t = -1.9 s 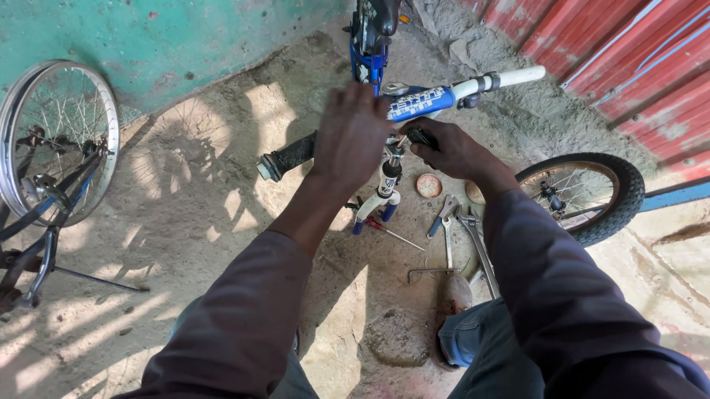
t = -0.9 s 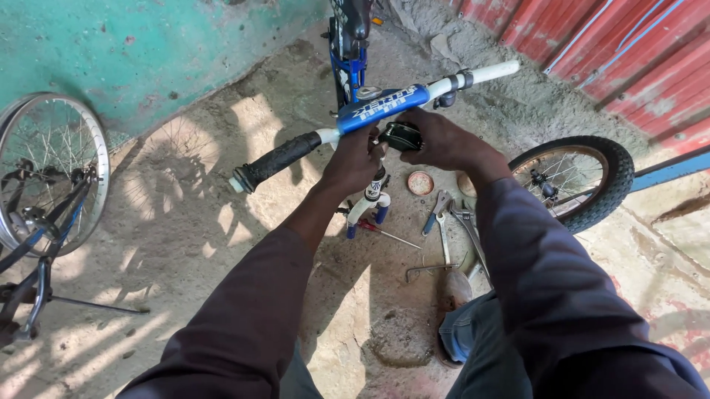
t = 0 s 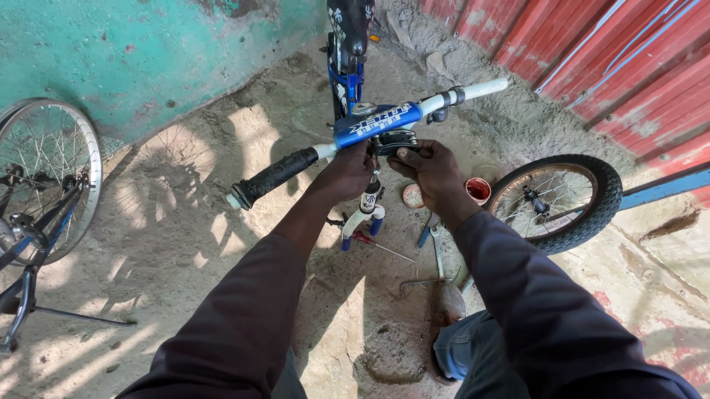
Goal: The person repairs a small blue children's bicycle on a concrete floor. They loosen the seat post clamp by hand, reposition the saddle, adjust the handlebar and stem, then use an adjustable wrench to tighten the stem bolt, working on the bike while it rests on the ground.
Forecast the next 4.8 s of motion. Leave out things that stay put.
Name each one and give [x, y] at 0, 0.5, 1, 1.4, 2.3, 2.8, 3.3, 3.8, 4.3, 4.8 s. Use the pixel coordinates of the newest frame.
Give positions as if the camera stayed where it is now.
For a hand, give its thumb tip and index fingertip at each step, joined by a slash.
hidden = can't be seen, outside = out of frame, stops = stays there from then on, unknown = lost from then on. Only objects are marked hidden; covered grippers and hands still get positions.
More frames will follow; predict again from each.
black folding hex key multi-tool: [395, 142] [398, 138] [391, 141] [392, 142] [397, 143] [394, 152] [402, 166] [400, 165] [391, 166] [386, 168]
left hand: [373, 161]/[374, 143] [374, 166]/[381, 144] [360, 146]/[353, 122] [350, 139]/[352, 134] [355, 136]/[354, 137] [354, 133]/[354, 123] [374, 170]/[374, 161] [364, 149]/[366, 128] [350, 137]/[333, 136] [348, 141]/[336, 138]
right hand: [402, 148]/[410, 145] [397, 134]/[405, 136] [410, 131]/[400, 133] [393, 132]/[393, 134] [391, 138]/[404, 135] [385, 148]/[402, 139] [407, 142]/[407, 152] [403, 146]/[391, 138] [394, 148]/[389, 142] [382, 152]/[384, 146]

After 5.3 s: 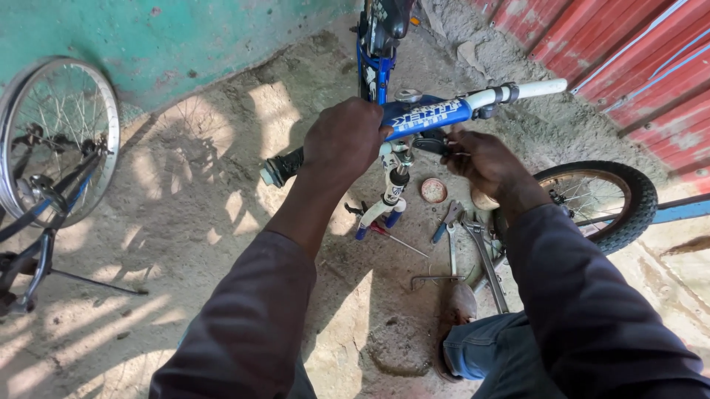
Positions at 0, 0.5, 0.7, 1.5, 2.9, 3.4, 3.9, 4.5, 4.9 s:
black folding hex key multi-tool: [433, 144] [433, 144] [433, 143] [435, 166] [398, 161] [429, 154] [431, 143] [424, 164] [429, 164]
left hand: [380, 132]/[366, 125] [379, 132]/[364, 127] [380, 132]/[366, 125] [379, 144]/[363, 134] [376, 141]/[361, 136] stops
right hand: [452, 130]/[447, 137] [439, 127]/[438, 134] [438, 124]/[440, 133] [442, 147]/[431, 135] [405, 139]/[405, 143] [421, 142]/[425, 147] [415, 156]/[422, 136] [430, 146]/[421, 156] [431, 150]/[428, 135]

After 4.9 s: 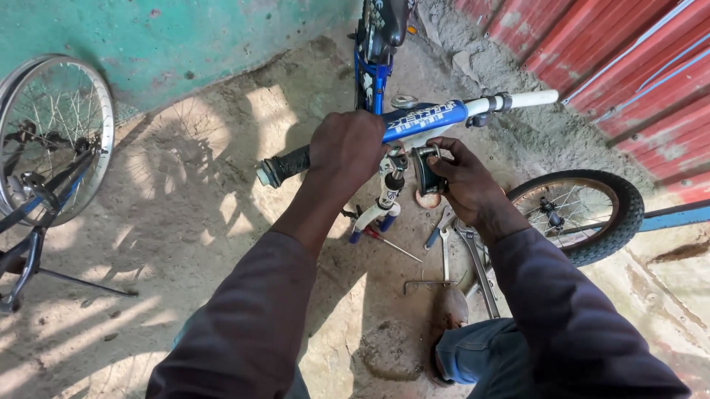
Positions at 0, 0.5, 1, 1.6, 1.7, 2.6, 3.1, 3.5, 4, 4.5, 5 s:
black folding hex key multi-tool: [428, 170] [399, 176] [398, 174] [385, 176] [380, 176] [440, 156] [440, 156] [434, 218] [398, 317] stops
left hand: [381, 146]/[363, 146] [383, 147]/[369, 147] [385, 143]/[372, 140] [383, 143]/[372, 139] [382, 143]/[372, 139] [381, 153]/[367, 144] [382, 153]/[369, 139] [434, 170]/[432, 161] [382, 187]/[371, 182] [366, 197]/[355, 198] [377, 207]/[363, 201]
right hand: [430, 156]/[428, 140] [422, 151]/[415, 147] [437, 147]/[427, 142] [415, 149]/[412, 146] [414, 148]/[412, 147] [444, 140]/[439, 149] [452, 133]/[442, 141] [422, 199]/[423, 194] [393, 165]/[412, 169] [402, 170]/[402, 167] [396, 160]/[408, 166]

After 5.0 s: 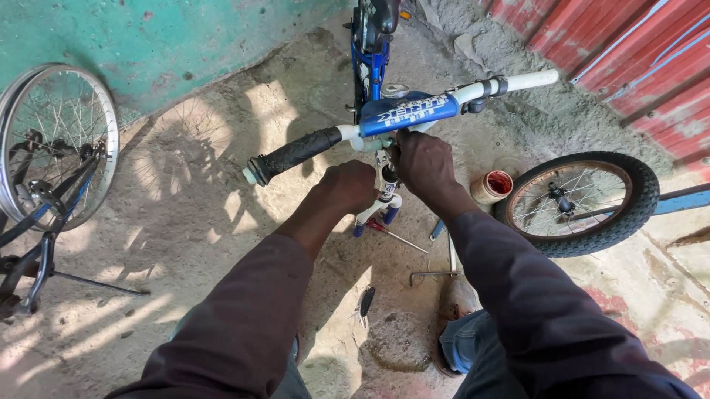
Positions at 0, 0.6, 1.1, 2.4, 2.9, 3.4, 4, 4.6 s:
white handlebar with blue pad and black grip: [407, 116] [409, 115] [407, 114] [408, 120] [507, 67] [504, 138] [486, 141] [468, 143]
left hand: [376, 194]/[362, 188] [369, 172]/[352, 162] [367, 138]/[354, 142] [404, 178]/[399, 169] [406, 174]/[395, 158] [405, 170]/[402, 162] [408, 171]/[400, 155] [412, 164]/[403, 156]
right hand: [394, 146]/[405, 152] [398, 155]/[400, 149] [396, 144]/[401, 147] [371, 161]/[373, 142] [428, 88]/[419, 79] [459, 103]/[452, 101] [441, 118]/[435, 118] [429, 134]/[427, 129]

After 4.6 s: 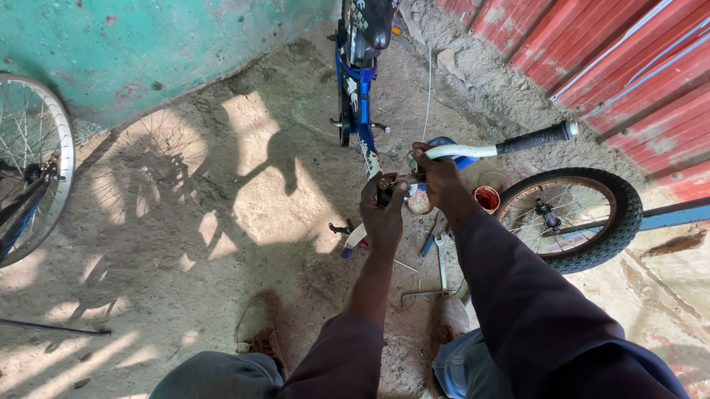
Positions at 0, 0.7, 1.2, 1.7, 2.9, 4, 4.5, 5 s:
white handlebar with blue pad and black grip: [457, 160] [472, 205] [459, 208] [445, 212] stops
large adjustable wrench: [497, 304] [497, 304] [497, 304] [497, 304] [497, 304] [487, 299] outside [441, 296]
small blue children's bicycle frame: [359, 85] [361, 82] [357, 85] [357, 86] [368, 117] [364, 85] stops
left hand: [400, 183]/[390, 175] [411, 179]/[396, 171] [411, 187]/[400, 172] [405, 196]/[378, 180] [390, 227]/[366, 218] [432, 287]/[429, 293] [460, 150]/[471, 175] [361, 215]/[346, 194]
right hand: [416, 149]/[414, 143] [437, 178]/[447, 186] [418, 211]/[423, 211] [424, 189]/[427, 193] [453, 228]/[443, 208] [480, 338]/[489, 337] [551, 206]/[534, 196] [408, 245]/[397, 255]

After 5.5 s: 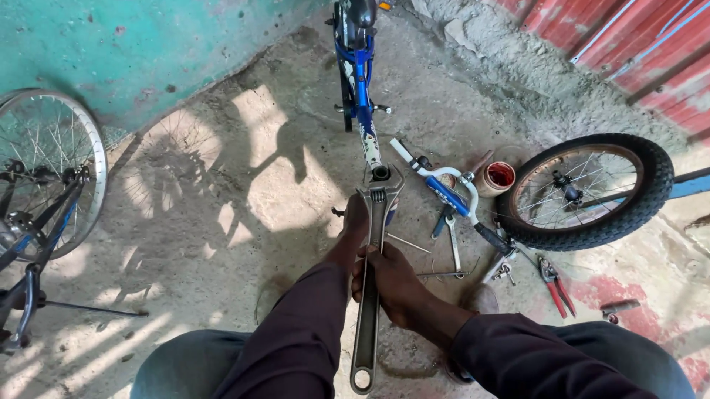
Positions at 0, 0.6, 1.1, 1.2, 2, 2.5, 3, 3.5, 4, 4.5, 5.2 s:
large adjustable wrench: [371, 279] [359, 265] [385, 231] [384, 220] [396, 284] [384, 291] [378, 284] [382, 282] [381, 282] [384, 281] [377, 281]
right hand: [372, 246]/[360, 255] [374, 196]/[352, 214] [372, 209]/[365, 232] [375, 208]/[371, 229] [391, 197]/[369, 238] [388, 223]/[377, 232] [392, 207]/[381, 218] [396, 192]/[376, 222] [396, 196]/[379, 221] [395, 192]/[379, 227] [394, 204]/[379, 222]

